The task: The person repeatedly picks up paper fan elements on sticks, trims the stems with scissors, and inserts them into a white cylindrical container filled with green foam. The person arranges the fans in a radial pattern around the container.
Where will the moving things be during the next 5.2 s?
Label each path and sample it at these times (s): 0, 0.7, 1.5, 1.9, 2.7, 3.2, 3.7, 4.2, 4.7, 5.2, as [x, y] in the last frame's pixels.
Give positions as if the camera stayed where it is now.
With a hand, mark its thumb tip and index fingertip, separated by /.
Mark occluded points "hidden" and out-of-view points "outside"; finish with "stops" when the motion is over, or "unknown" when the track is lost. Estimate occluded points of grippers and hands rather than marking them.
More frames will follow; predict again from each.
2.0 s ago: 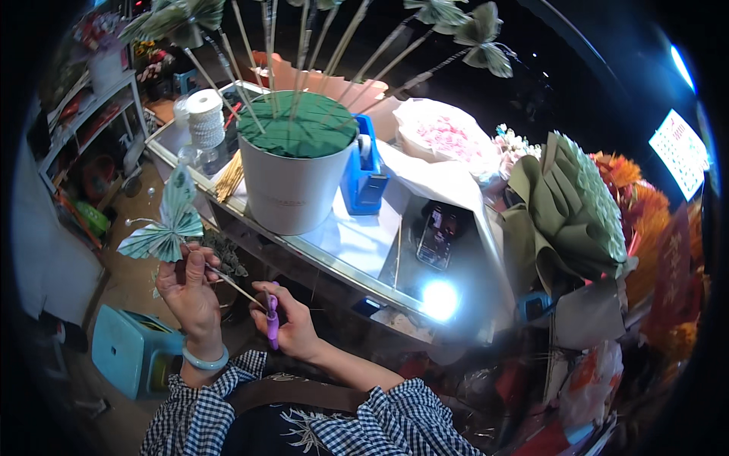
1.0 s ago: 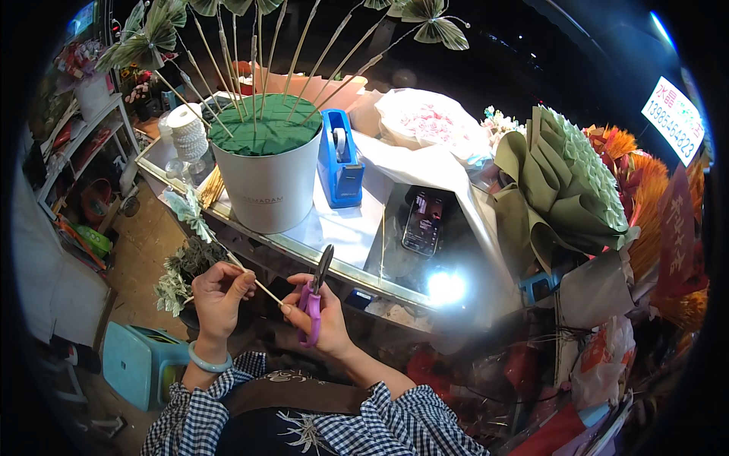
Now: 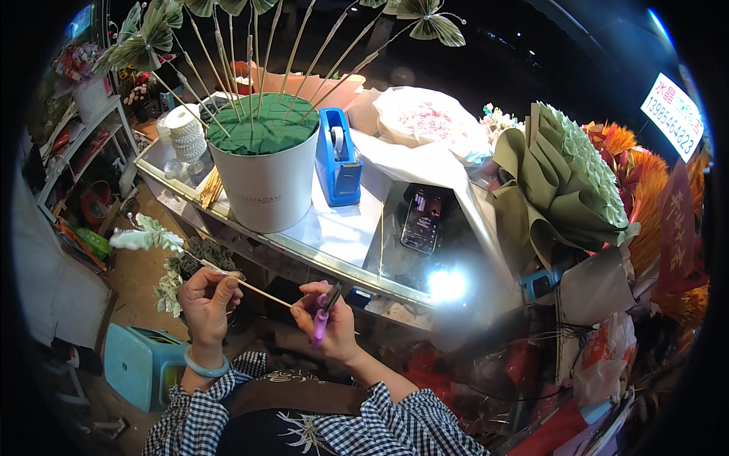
purple-handled scissors: [323, 315] [322, 309] [336, 316] [335, 310] [318, 322] [320, 318] [355, 318] [334, 335] [345, 357] [357, 377]
green paper butterfly fan on stick: [165, 242] [151, 219] [176, 217] [195, 208] [217, 210] [216, 198] [122, 184] [173, 242] [205, 250] [211, 270]
left hand: [232, 276]/[232, 280] [212, 270]/[220, 269] [251, 262]/[258, 271] [258, 261]/[262, 264] [249, 241]/[261, 229] [260, 232]/[267, 215] [249, 249]/[255, 245] [279, 282]/[285, 277] [280, 302]/[286, 299] [270, 319]/[276, 319]
right hand: [293, 314]/[302, 287] [292, 316]/[299, 290] [308, 312]/[321, 292] [310, 316]/[319, 295] [313, 328]/[301, 312] [313, 324]/[299, 305] [328, 306]/[344, 272] [325, 340]/[313, 319] [333, 367]/[323, 351] [350, 389]/[340, 383]

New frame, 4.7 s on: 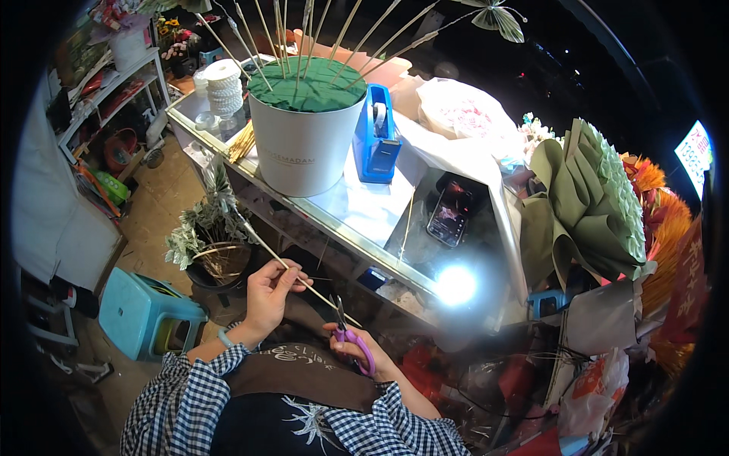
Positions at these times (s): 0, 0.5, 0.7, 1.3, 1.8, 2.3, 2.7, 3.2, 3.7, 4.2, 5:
purple-handled scissors: [347, 337] [355, 360] [350, 357] [347, 346] [348, 344] [350, 343] [350, 343] [350, 344] [334, 332] [318, 331] [319, 324]
green paper butterfly fan on stick: [228, 199] [230, 224] [156, 194] outside outside outside outside outside hidden hidden hidden
left hand: [293, 270]/[300, 268] [280, 286]/[285, 287] [247, 249]/[253, 244] [373, 17]/[366, 16] [354, 36]/[345, 41] [340, 51]/[334, 55] [344, 58]/[331, 60] [344, 80]/[327, 65] [194, 197]/[191, 193] [253, 246]/[257, 235] [225, 239]/[229, 237]
right hand: [334, 346]/[326, 328] [345, 371]/[336, 364] [338, 367]/[330, 359] [336, 358]/[330, 350] [340, 357]/[332, 347] [341, 354]/[333, 346] [341, 355]/[334, 346] [338, 353]/[334, 345] [331, 337]/[335, 326] [317, 340]/[322, 324] [314, 330]/[321, 315]

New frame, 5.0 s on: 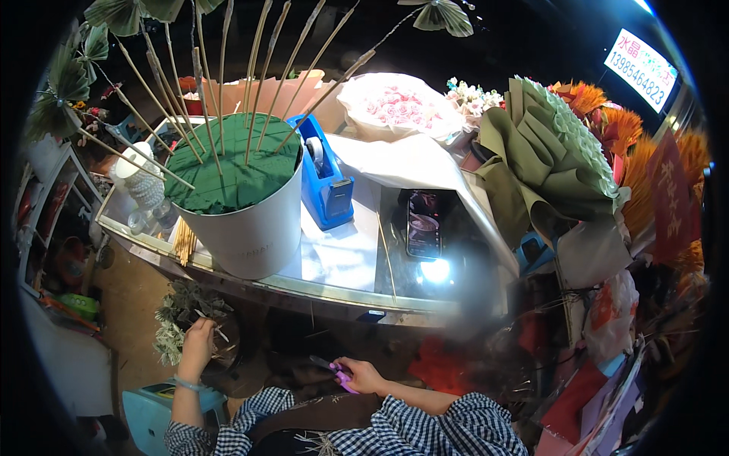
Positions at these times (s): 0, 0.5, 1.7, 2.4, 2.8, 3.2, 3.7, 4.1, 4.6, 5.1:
purple-handled scissors: [336, 370] [286, 340] [364, 336] [336, 354] [358, 334] [359, 332] [324, 348] [341, 350] [341, 356] [345, 347]
green paper butterfly fan on stick: [205, 319] [258, 372] [268, 352] [277, 348] [293, 340] [284, 305] [175, 263] [182, 244] [166, 263] [172, 278]
left hand: [210, 331]/[214, 327] [258, 389]/[267, 381] [276, 356]/[269, 345] [288, 350]/[284, 340] [305, 356]/[307, 338] [284, 325]/[290, 314] [189, 300]/[189, 281] [198, 304]/[189, 274] [236, 330]/[246, 318] [242, 332]/[256, 318]
right hand: [334, 378]/[333, 361] [275, 363]/[256, 330] [319, 346]/[331, 309] [318, 354]/[307, 334] [325, 336]/[324, 312] [333, 324]/[341, 294] [297, 367]/[288, 332] [310, 368]/[306, 337] [312, 369]/[309, 340] [317, 367]/[312, 337]

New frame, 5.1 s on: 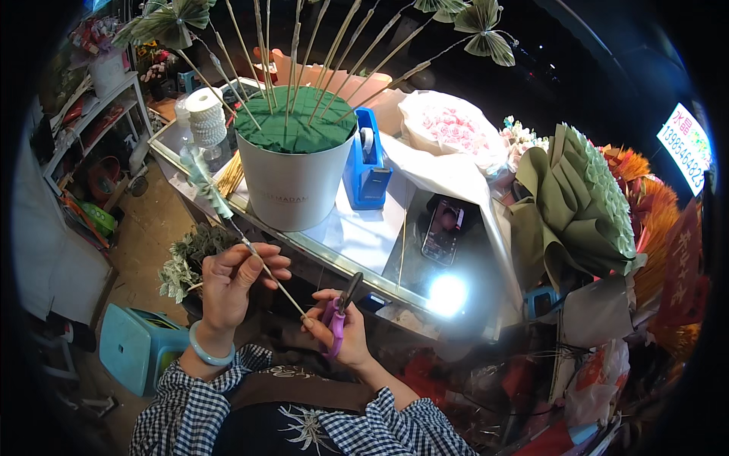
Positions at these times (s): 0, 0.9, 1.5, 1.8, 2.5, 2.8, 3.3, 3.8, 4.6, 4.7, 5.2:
purple-handled scissors: [339, 313] [331, 312] [327, 317] [331, 316] [344, 327] [352, 326] [328, 328] [372, 373] [355, 364] stops
green paper butterfly fan on stick: [213, 196] [192, 184] [179, 198] [186, 194] [199, 188] [167, 186] [171, 203] [257, 240] outside outside [414, 14]
left hand: [257, 255]/[273, 251] [242, 260]/[254, 258] [231, 263]/[252, 263] [233, 257]/[251, 258] [268, 269]/[277, 257] [264, 253]/[271, 247] [272, 262]/[280, 257] [318, 311]/[324, 310] [375, 71]/[367, 72] [371, 77]/[363, 79] [358, 105]/[349, 103]
right hand: [307, 323]/[313, 295] [302, 329]/[302, 300] [298, 331]/[300, 303] [299, 329]/[304, 300] [318, 320]/[330, 301] [333, 309]/[352, 289] [322, 334]/[306, 307] [357, 386]/[349, 373] [344, 377]/[339, 365] stops

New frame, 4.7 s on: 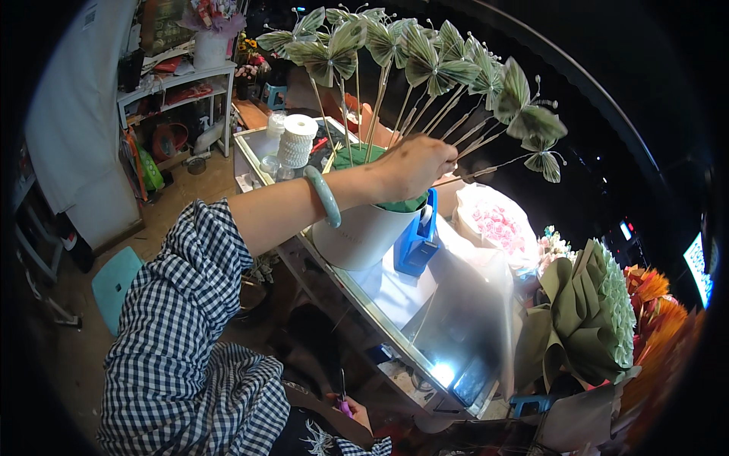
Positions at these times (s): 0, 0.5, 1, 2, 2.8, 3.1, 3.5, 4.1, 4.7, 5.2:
purple-handled scissors: [343, 399] [343, 400] [345, 399] [339, 386] [329, 380] [328, 339] [355, 358] [399, 349] [409, 352] [411, 333]
green paper butterfly fan on stick: [524, 111] [497, 125] [497, 134] hidden hidden hidden [497, 130] stops
green paper butterfly fan on stick: hidden hidden hidden [263, 265] [231, 248] [294, 277] [368, 322] [395, 300] [420, 291] [428, 290]
left hand: [451, 166]/[444, 165] [434, 184]/[427, 180] [425, 191]/[421, 182] [264, 273]/[262, 270] [233, 256]/[226, 250] [290, 290]/[279, 283] [364, 333]/[353, 322] [387, 330]/[393, 279] [361, 347]/[375, 330] [358, 359]/[365, 362]
right hand: [328, 408]/[327, 396] [329, 407]/[328, 397] [329, 405]/[328, 396] [327, 391]/[337, 383] [318, 382]/[329, 372] [312, 331]/[332, 308] [339, 334]/[341, 318] [369, 338]/[390, 319] [389, 330]/[411, 314] [395, 330]/[413, 302]

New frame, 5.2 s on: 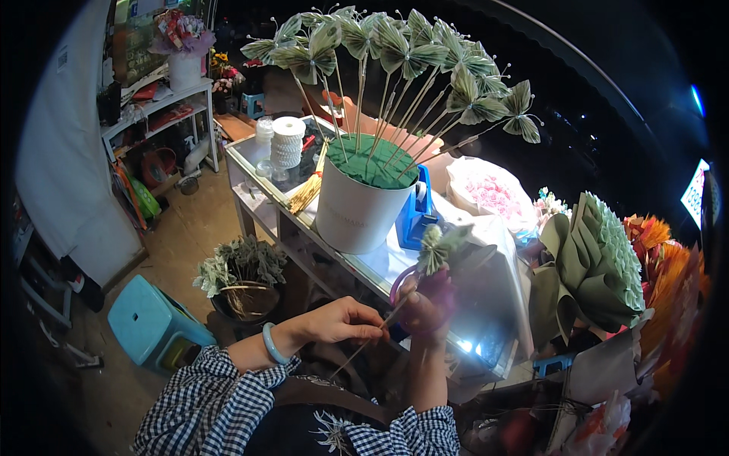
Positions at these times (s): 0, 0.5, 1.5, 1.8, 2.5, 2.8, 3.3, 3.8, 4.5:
purple-handled scissors: [426, 299] [423, 304] [425, 294] [423, 298] [414, 298] [429, 300] [446, 289] [432, 298] [430, 289]
green paper butterfly fan on stick: [434, 256] [436, 259] [444, 239] [432, 241] [418, 250] [416, 244] [425, 264] [413, 267] [412, 263]
left hand: [381, 333]/[388, 335] [389, 307]/[390, 307] [370, 289]/[373, 285] [369, 291]/[375, 304] [370, 297]/[371, 294] [369, 299]/[371, 296] [382, 313]/[385, 296] [380, 280]/[388, 280] [381, 284]/[389, 285]
right hand: [411, 298]/[422, 271] [400, 291]/[422, 272] [405, 287]/[419, 267] [388, 290]/[412, 272] [382, 286]/[403, 276] [405, 283]/[429, 271] [427, 271]/[438, 269] [415, 278]/[425, 274] [412, 273]/[422, 265]

